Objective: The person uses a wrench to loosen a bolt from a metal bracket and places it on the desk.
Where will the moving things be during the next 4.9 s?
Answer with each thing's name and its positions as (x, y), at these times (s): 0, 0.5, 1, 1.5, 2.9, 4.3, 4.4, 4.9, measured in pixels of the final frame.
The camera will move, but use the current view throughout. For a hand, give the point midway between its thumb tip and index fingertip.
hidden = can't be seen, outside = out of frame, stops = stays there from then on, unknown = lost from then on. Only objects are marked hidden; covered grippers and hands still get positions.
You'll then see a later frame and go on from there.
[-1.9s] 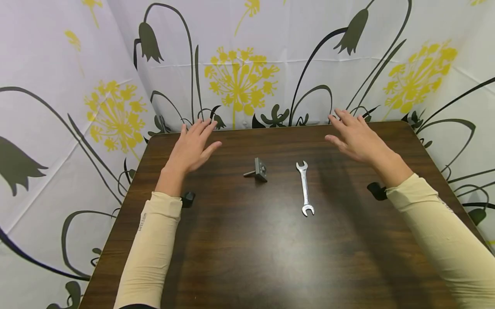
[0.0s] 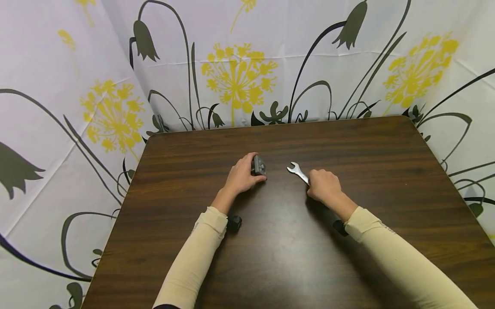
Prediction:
silver open-end wrench: (309, 181) (310, 183) (297, 182) (263, 196) (237, 195) (261, 209) (267, 209) (291, 196)
right hand: (304, 187) (302, 186) (284, 183) (251, 191) (230, 192) (247, 211) (253, 210) (278, 201)

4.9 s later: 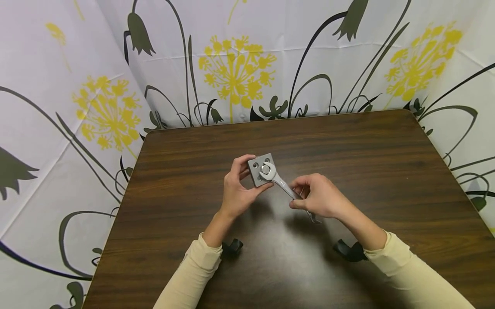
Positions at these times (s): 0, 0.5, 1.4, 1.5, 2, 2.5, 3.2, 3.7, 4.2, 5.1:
silver open-end wrench: (292, 193) (298, 164) (291, 140) (298, 140) (286, 182) (239, 206) (224, 198) (225, 191) (225, 187) (273, 199)
right hand: (278, 198) (286, 165) (284, 137) (289, 140) (269, 184) (227, 199) (216, 194) (218, 186) (217, 182) (259, 197)

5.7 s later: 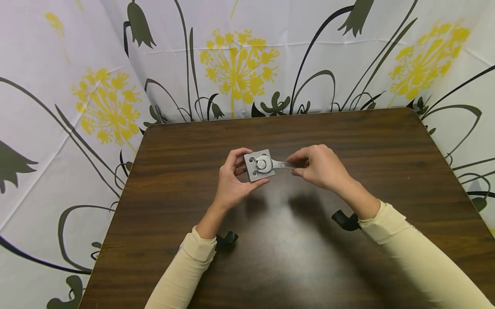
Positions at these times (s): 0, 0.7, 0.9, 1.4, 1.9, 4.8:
silver open-end wrench: (294, 165) (278, 138) (272, 137) (287, 128) (286, 160) (227, 174)
square metal bracket with bolt: (259, 165) (266, 170) (269, 172) (266, 168) (260, 165) (265, 164)
left hand: (249, 167) (257, 172) (259, 173) (257, 171) (251, 167) (255, 163)
right hand: (279, 168) (267, 140) (260, 137) (276, 129) (270, 158) (222, 174)

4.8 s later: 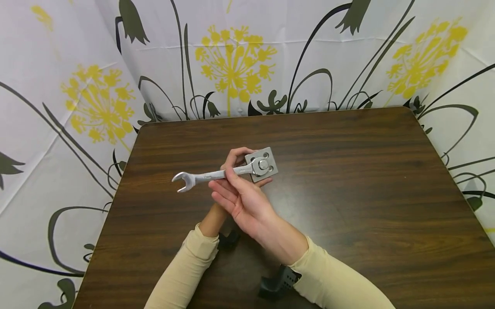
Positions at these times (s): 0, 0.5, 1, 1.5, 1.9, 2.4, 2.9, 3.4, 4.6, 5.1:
silver open-end wrench: (222, 174) (248, 200) (278, 191) (286, 158) (276, 138) (267, 133) (293, 136) (256, 189) (220, 179) (221, 184)
square metal bracket with bolt: (261, 164) (256, 160) (254, 160) (252, 160) (255, 165) (259, 169) (254, 165) (251, 163) (257, 165) (256, 165)
left hand: (251, 164) (246, 162) (244, 162) (243, 163) (245, 166) (249, 171) (245, 167) (241, 165) (247, 167) (246, 167)
right hand: (217, 174) (235, 197) (264, 196) (276, 159) (267, 138) (258, 129) (279, 142) (243, 183) (215, 178) (217, 181)

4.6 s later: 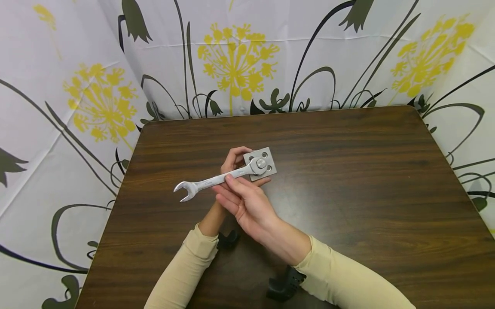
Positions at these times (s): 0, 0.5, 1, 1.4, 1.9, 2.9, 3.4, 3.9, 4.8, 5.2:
silver open-end wrench: (223, 178) (224, 183) (243, 199) (272, 199) (291, 178) (268, 137) (292, 132) (281, 159) (226, 182) (226, 179)
right hand: (218, 177) (219, 179) (235, 192) (256, 193) (276, 179) (259, 135) (276, 134) (267, 151) (226, 177) (226, 175)

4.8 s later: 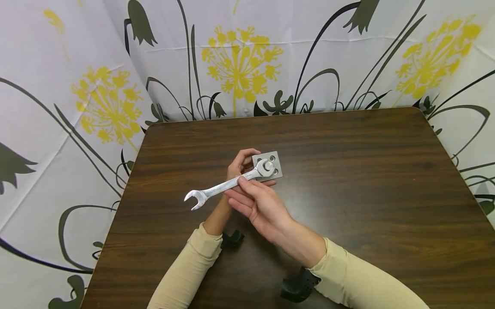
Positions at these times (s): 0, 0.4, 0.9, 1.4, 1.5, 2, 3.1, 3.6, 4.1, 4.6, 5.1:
silver open-end wrench: (230, 184) (230, 181) (244, 201) (282, 200) (288, 196) (300, 160) (293, 131) (327, 173) (329, 188) stops
square metal bracket with bolt: (267, 167) (266, 166) (264, 167) (263, 167) (263, 167) (267, 169) (273, 174) (266, 171) (263, 168) stops
left hand: (256, 167) (256, 167) (254, 169) (253, 168) (253, 169) (257, 171) (262, 176) (256, 173) (254, 170) stops
right hand: (230, 179) (230, 177) (238, 190) (264, 197) (270, 193) (283, 162) (281, 134) (313, 170) (317, 184) stops

